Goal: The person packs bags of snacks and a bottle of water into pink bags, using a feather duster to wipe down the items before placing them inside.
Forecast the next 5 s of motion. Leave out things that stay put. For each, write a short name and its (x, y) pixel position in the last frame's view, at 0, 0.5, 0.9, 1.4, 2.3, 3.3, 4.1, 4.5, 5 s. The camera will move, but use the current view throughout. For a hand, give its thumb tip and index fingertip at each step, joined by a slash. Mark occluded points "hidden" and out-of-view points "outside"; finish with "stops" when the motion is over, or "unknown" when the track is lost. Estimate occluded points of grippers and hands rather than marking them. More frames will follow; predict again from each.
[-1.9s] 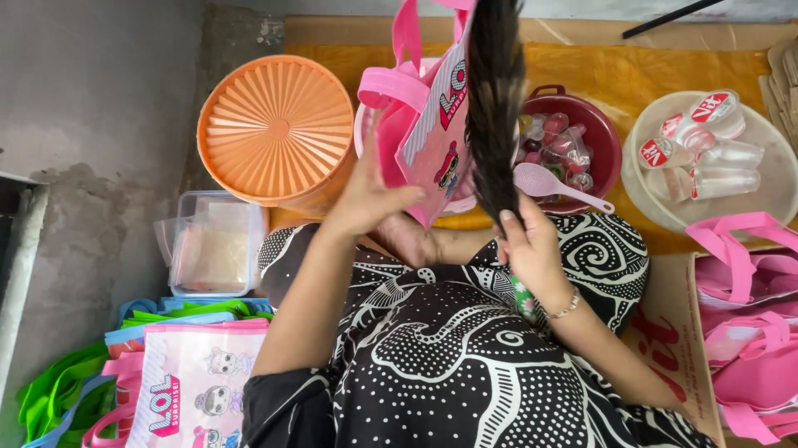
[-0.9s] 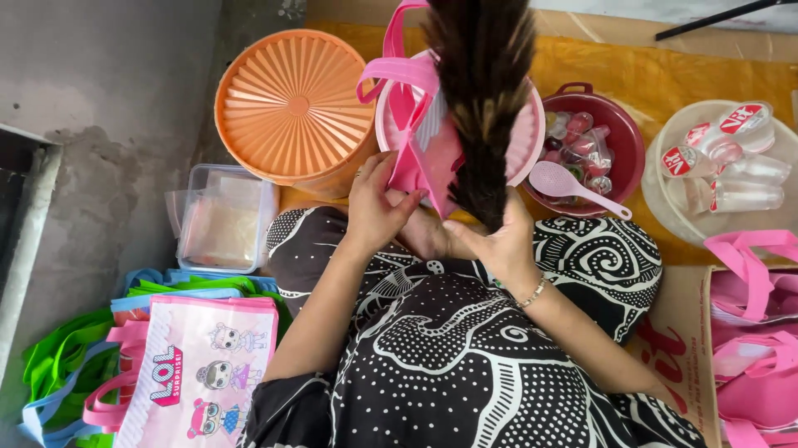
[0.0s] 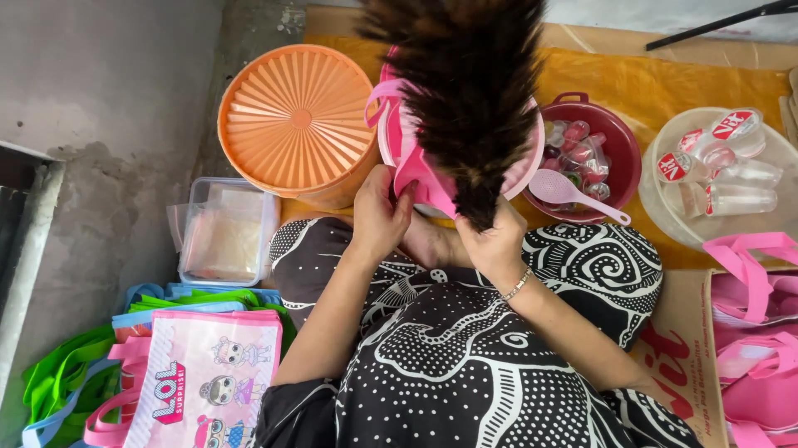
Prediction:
pink LOL Surprise tote bag: (418, 168) (425, 160) (505, 102) (427, 140) (454, 91) (428, 127) (283, 124) (453, 76) (482, 87)
feather duster: (471, 112) (496, 118) (435, 113) (481, 118) (445, 159) (479, 139) (515, 101) (645, 110) (488, 159)
left hand: (415, 189)/(399, 190) (418, 191)/(398, 189) (440, 210)/(431, 203) (464, 222)/(403, 141) (369, 149)/(390, 152) (395, 110)/(411, 129) (187, 132)/(177, 134) (379, 57)/(394, 46) (426, 98)/(421, 89)
right hand: (458, 211)/(472, 208) (476, 211)/(482, 208) (446, 214)/(454, 208) (474, 221)/(468, 218) (518, 242)/(503, 215) (545, 224)/(537, 195) (587, 198)/(575, 166) (635, 197)/(644, 175) (571, 228)/(569, 203)

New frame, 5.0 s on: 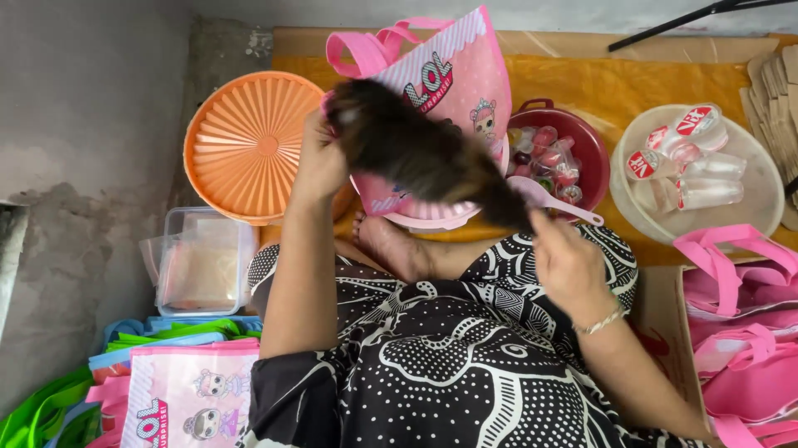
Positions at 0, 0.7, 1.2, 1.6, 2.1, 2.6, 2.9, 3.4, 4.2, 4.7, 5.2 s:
pink LOL Surprise tote bag: (436, 106) (419, 125) (418, 130) (396, 109) (307, 105) (332, 127) (289, 154) (335, 147) (401, 154) (402, 153) (390, 135)
feather duster: (455, 172) (575, 118) (574, 149) (533, 159) (511, 145) (546, 155) (526, 153) (589, 98) (617, 109) (530, 62) (521, 34)
left hand: (382, 120)/(376, 111) (368, 120)/(374, 120) (392, 120)/(375, 115) (338, 97)/(353, 102) (183, 116)/(227, 97) (240, 111)/(246, 82) (178, 128)/(187, 97) (250, 125)/(259, 110) (330, 133)/(318, 110) (327, 149)/(327, 140) (300, 94)/(294, 96)
right hand: (541, 235)/(537, 211) (579, 207)/(579, 188) (567, 230)/(564, 211) (542, 240)/(540, 216) (527, 224)/(527, 202) (607, 198)/(590, 168) (593, 221)/(586, 197) (593, 164)/(593, 152) (596, 185)/(598, 169) (491, 114)/(522, 109) (480, 73)/(513, 78)

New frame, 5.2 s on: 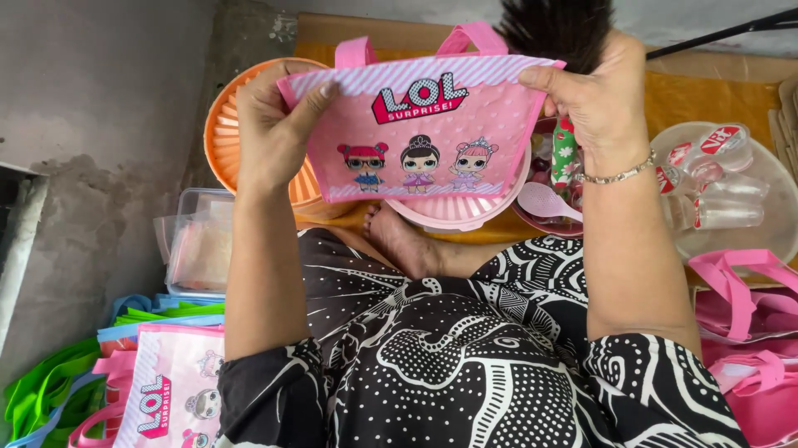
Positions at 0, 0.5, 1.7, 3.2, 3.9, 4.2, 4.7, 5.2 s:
pink LOL Surprise tote bag: (420, 131) (439, 104) (416, 85) (420, 107) (405, 70) (409, 96) (414, 124) (360, 146)
feather duster: (564, 37) (574, 70) (509, 177) (500, 190) (391, 155) (565, 123) (534, 136) (402, 136)
left hand: (335, 82)/(328, 84) (409, 58)/(321, 22) (469, 145)/(473, 164) (434, 177)/(420, 124) (461, 185)/(424, 134) (469, 163)/(430, 124) (310, 65)/(320, 87) (475, 203)/(439, 155)
right hand: (516, 74)/(550, 82) (518, 105)/(553, 115) (551, 281)/(548, 249) (533, 267)/(523, 244) (498, 264)/(479, 231) (566, 211)/(559, 191) (545, 227)/(543, 203) (471, 241)/(456, 225)

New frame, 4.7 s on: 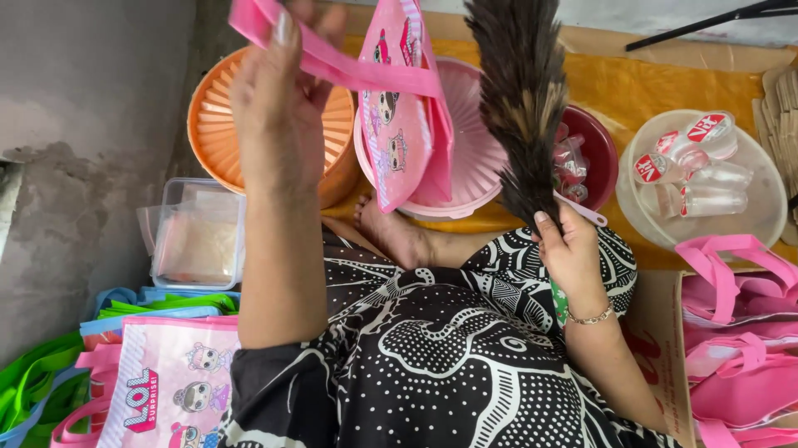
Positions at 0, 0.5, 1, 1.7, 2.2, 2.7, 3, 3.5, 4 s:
pink LOL Surprise tote bag: (405, 106) (350, 134) (378, 72) (357, 94) (320, 106) (244, 111) (246, 125) (340, 130) (410, 140)
feather duster: (526, 124) (393, 124) (434, 100) (474, 81) (475, 84) (434, 140) (583, 85) (539, 151) (503, 204)
left hand: (297, 42)/(307, 66) (467, 192)/(431, 143) (443, 115)/(411, 78) (311, 95)/(318, 108) (230, 92)/(269, 78) (166, 132)/(180, 97) (151, 148)/(153, 108) (255, 152)/(261, 121) (384, 155)/(380, 168)
right hand: (536, 216)/(535, 192) (463, 229)/(448, 214) (469, 219)/(460, 195) (495, 167)/(489, 147) (499, 191)/(496, 166) (500, 224)/(488, 189) (603, 168)/(602, 141) (481, 206)/(481, 211) (530, 218)/(541, 185)

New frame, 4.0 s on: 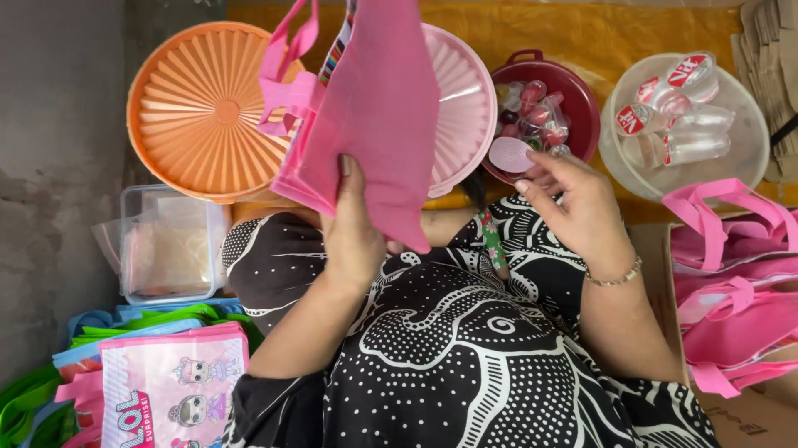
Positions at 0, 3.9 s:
left hand: (346, 146)/(347, 158) (701, 324)/(752, 333)

